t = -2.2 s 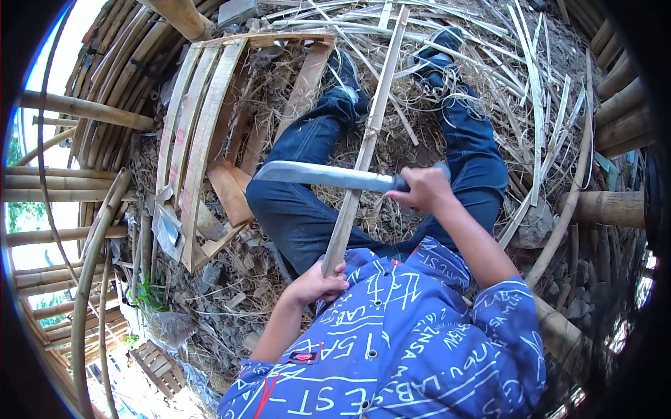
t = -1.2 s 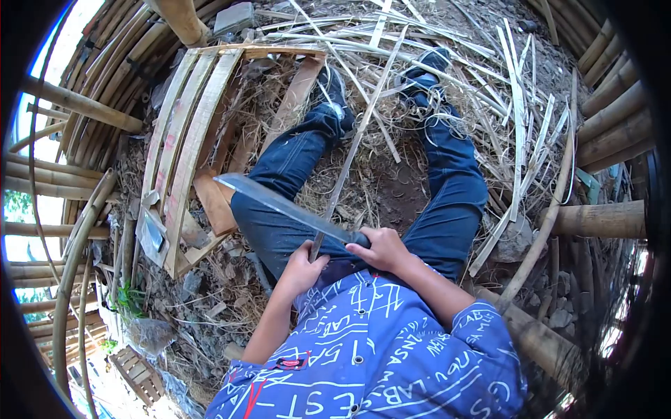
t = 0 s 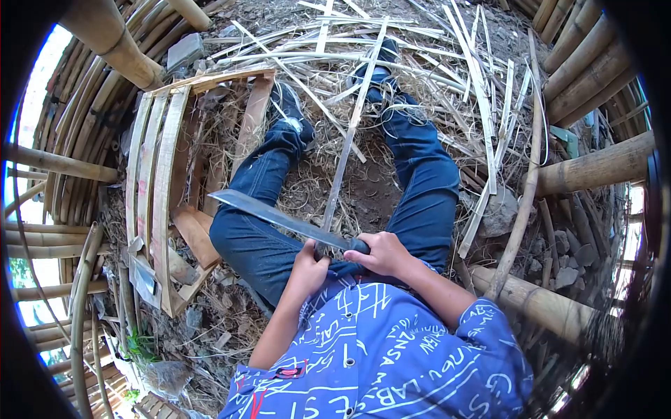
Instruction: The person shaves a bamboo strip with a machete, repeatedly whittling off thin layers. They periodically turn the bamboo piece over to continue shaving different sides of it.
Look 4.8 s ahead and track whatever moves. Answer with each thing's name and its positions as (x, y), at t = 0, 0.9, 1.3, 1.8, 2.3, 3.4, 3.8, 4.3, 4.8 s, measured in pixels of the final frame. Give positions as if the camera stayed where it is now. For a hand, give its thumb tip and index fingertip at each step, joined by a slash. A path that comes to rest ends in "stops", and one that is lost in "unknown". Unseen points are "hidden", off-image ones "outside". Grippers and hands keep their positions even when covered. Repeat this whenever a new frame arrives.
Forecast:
machete with dark handle: (291, 223) (333, 131) (319, 155) (327, 127) (330, 137) (290, 210) (283, 232) (293, 210) (294, 225)
long flat bamboo strip: (348, 141) (342, 151) (344, 148) (345, 146) (341, 155) (344, 145) (346, 147) (344, 149) (342, 152)
left hand: (327, 253)/(325, 241) (317, 267)/(310, 260) (316, 270)/(315, 260) (320, 275)/(318, 266) (314, 279)/(311, 273) (333, 258)/(331, 261) (339, 261)/(333, 260) (336, 261)/(325, 258) (328, 260)/(322, 255)
right hand: (346, 252)/(362, 249) (370, 159)/(392, 159) (359, 184)/(382, 182) (362, 153)/(385, 153) (363, 166)/(389, 163) (340, 233)/(358, 226) (335, 248)/(354, 240) (338, 238)/(356, 237) (340, 234)/(364, 222)

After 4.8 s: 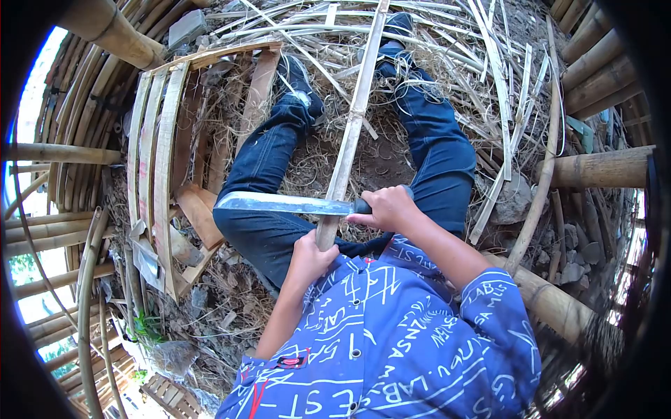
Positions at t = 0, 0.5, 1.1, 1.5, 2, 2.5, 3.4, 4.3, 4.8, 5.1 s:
machete with dark handle: (301, 205) (310, 188) (310, 181) (316, 183) (314, 192) (325, 173) (309, 189) (328, 141) (318, 150) (340, 125)
long flat bamboo strip: (353, 128) (352, 128) (349, 133) (349, 134) (342, 134) (341, 137) (341, 134) (339, 140) (339, 133) (338, 145)
left hand: (337, 243)/(330, 238) (333, 248)/(327, 236) (330, 248)/(323, 236) (330, 249)/(323, 234) (320, 251)/(317, 235) (319, 250)/(314, 233) (320, 253)/(316, 234) (316, 259)/(311, 240) (315, 253)/(310, 232) (314, 269)/(309, 244)
right hand: (349, 216)/(375, 203) (358, 199)/(383, 188) (357, 198)/(383, 188) (363, 199)/(390, 190) (365, 212)/(392, 200) (374, 191)/(401, 183) (360, 200)/(387, 186) (370, 162)/(397, 156) (363, 178)/(387, 173) (380, 151)/(399, 149)

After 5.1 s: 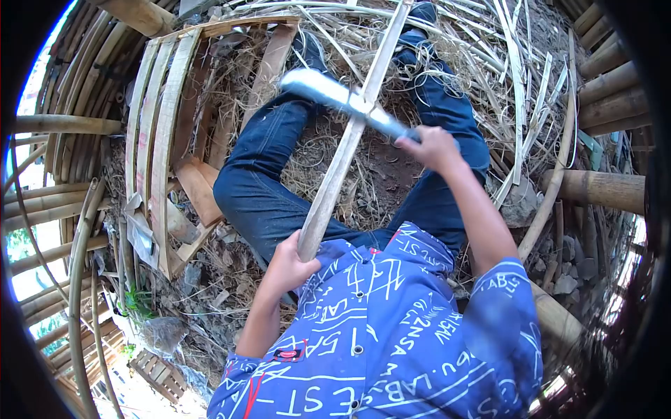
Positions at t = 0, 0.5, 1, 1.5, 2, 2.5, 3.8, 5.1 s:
machete with dark handle: (356, 108) (344, 119) (358, 123) (353, 124) (343, 109) (353, 98) (349, 102) (268, 202)
long flat bamboo strip: (354, 128) (352, 124) (360, 118) (365, 105) (356, 106) (350, 114) (354, 117) (350, 122)
left hand: (318, 256)/(314, 229) (312, 255)/(309, 232) (322, 238)/(306, 228) (323, 235)/(306, 221) (310, 240)/(307, 219) (304, 249)/(303, 220) (313, 247)/(301, 238) (316, 254)/(313, 238)
right hand: (397, 139)/(415, 139) (369, 165)/(391, 172) (365, 171)/(377, 180) (360, 165)/(374, 181) (377, 154)/(393, 169) (383, 135)/(399, 153) (379, 136)/(393, 153) (322, 231)/(342, 224)

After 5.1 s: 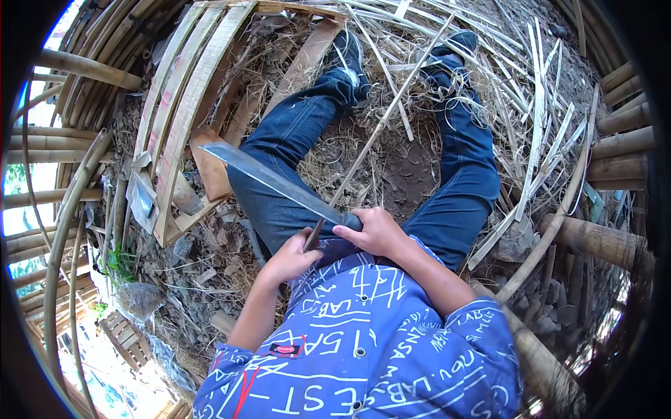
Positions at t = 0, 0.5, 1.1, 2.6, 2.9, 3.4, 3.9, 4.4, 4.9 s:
machete with dark handle: (286, 189) (329, 146) (323, 146) (323, 159) (372, 118) (351, 137) (378, 111) (304, 184) (321, 175)
long flat bamboo strip: (381, 129) (384, 128) (379, 131) (378, 136) (378, 129) (380, 136) (378, 137) (383, 140) (381, 143)
left hand: (321, 249)/(321, 234) (326, 245)/(321, 243) (326, 249)/(319, 245) (336, 256)/(324, 248) (334, 256)/(325, 247) (336, 256)/(326, 246) (335, 260)/(324, 251) (344, 253)/(336, 249) (342, 266)/(334, 251)
right hand: (335, 227)/(354, 225) (373, 187)/(392, 189) (374, 184)/(395, 178) (371, 198)/(393, 196) (399, 157)/(424, 161) (391, 175)/(413, 176) (402, 153)/(426, 156) (357, 224)/(370, 223) (372, 209)/(394, 206)

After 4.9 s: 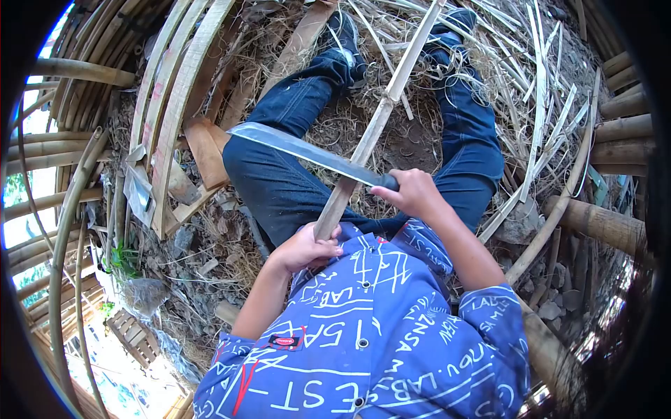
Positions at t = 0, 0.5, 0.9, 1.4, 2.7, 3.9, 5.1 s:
machete with dark handle: (318, 156) (359, 115) (313, 157) (335, 123) (338, 129) (352, 101) (363, 93)
long flat bamboo strip: (379, 120) (375, 122) (379, 118) (374, 119) (372, 124) (363, 125) (360, 123)
left hand: (343, 250)/(334, 234) (338, 256)/(330, 237) (347, 249)/(337, 232) (341, 253)/(332, 233) (338, 262)/(327, 244) (331, 261)/(321, 244) (326, 258)/(318, 240)
right hand: (372, 189)/(395, 185) (399, 154)/(418, 156) (368, 188)/(391, 181) (385, 155)/(408, 151) (390, 162)/(413, 159) (394, 141)/(412, 144) (394, 136)/(417, 138)

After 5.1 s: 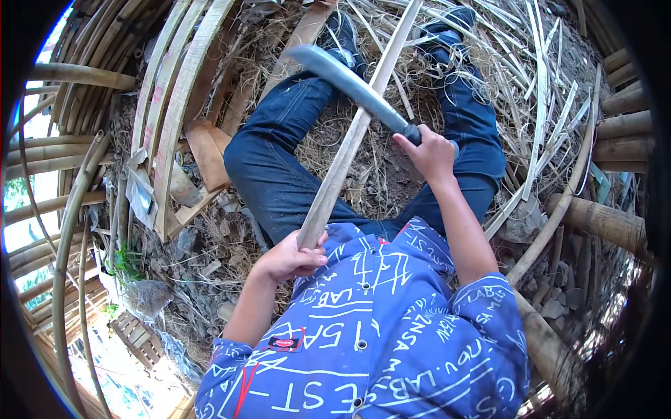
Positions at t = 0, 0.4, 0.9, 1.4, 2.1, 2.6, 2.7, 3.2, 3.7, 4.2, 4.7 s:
machete with dark handle: (363, 93) (365, 100) (299, 193) (327, 141) (341, 125) (346, 101) (335, 131) (363, 101) (356, 111) (303, 171) (295, 191)
long flat bamboo strip: (360, 124) (361, 125) (366, 123) (362, 126) (355, 137) (357, 128) (359, 129) (368, 131) (369, 129) (369, 123) (375, 124)
left hand: (327, 259)/(319, 241) (321, 250)/(328, 238) (340, 240)/(331, 236) (341, 245)/(335, 241) (332, 263)/(325, 254) (328, 258)/(322, 249) (326, 262)/(319, 255) (320, 262)/(312, 259) (321, 248)/(321, 238) (326, 233)/(312, 217) (328, 233)/(326, 218)
right hand: (394, 136)/(417, 137) (397, 156)/(408, 169) (358, 220)/(379, 213) (380, 181)/(403, 177) (386, 161)/(409, 158) (387, 146)/(409, 148) (386, 157)/(411, 152) (398, 147)/(422, 146) (400, 153)/(422, 149) (360, 207)/(376, 195) (354, 223)/(373, 211)

